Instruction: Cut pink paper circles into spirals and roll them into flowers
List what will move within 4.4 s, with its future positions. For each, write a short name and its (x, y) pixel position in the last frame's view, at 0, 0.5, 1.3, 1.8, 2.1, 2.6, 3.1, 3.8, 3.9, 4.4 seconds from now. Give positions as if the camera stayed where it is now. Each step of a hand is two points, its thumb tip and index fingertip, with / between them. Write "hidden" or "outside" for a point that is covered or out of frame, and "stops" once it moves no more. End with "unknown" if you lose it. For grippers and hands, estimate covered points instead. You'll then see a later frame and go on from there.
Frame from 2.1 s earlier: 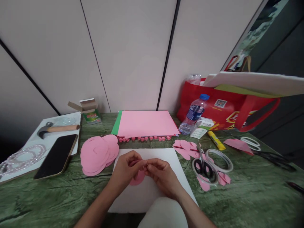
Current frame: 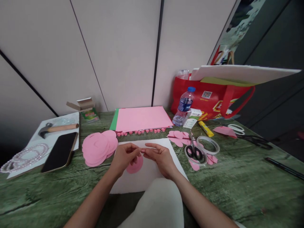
pink paper spiral: (135, 165) (135, 165) (135, 167) (134, 170) (133, 171) (134, 172) (133, 173) (132, 173) (132, 173) (135, 170)
left hand: (142, 150)/(140, 154) (144, 150)/(142, 155) (145, 152)/(144, 160) (144, 156)/(143, 166) (145, 159)/(143, 168) (148, 159)/(148, 169) (148, 162)/(147, 172) (151, 167)/(146, 177) (147, 160)/(144, 170) (145, 152)/(142, 164)
right hand: (148, 150)/(146, 145) (148, 152)/(147, 145) (145, 154)/(149, 145) (143, 159)/(147, 150) (144, 161)/(146, 152) (146, 160)/(148, 152) (145, 164)/(146, 153) (142, 174)/(141, 157) (142, 164)/(143, 155) (145, 155)/(141, 152)

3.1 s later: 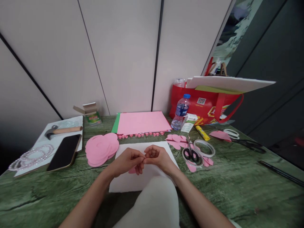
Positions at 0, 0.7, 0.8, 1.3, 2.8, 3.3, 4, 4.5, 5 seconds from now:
pink paper spiral: (133, 170) (133, 171) (132, 171) (135, 169) (138, 165) stops
left hand: (147, 160)/(146, 170) (150, 165)/(146, 175) (147, 159)/(144, 169) (145, 152)/(141, 163) (144, 152)/(144, 158) (144, 152)/(143, 160) (143, 153)/(147, 152) (144, 153)/(146, 156) (143, 154)/(147, 153)
right hand: (144, 163)/(146, 153) (141, 172)/(141, 157) (141, 163)/(143, 155) (144, 155)/(141, 152) (152, 148)/(154, 145) (149, 150)/(152, 150) (150, 151)/(151, 151) (150, 151)/(150, 150) (150, 151)/(150, 148)

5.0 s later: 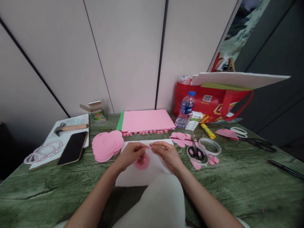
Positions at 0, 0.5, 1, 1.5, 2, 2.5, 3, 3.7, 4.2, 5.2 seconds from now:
left hand: (148, 150)/(151, 149) (148, 148)/(147, 159) (146, 149)/(146, 156) (147, 147)/(144, 157) (146, 148)/(144, 157) (146, 149)/(145, 158) (146, 148)/(149, 144) stops

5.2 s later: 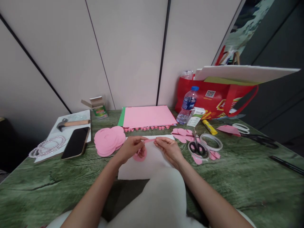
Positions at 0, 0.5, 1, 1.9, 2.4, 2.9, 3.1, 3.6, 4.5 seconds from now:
left hand: (147, 143)/(151, 140) (147, 143)/(151, 141) (150, 144)/(151, 152) (152, 144)/(151, 154) (149, 143)/(150, 150) (151, 144)/(149, 155) stops

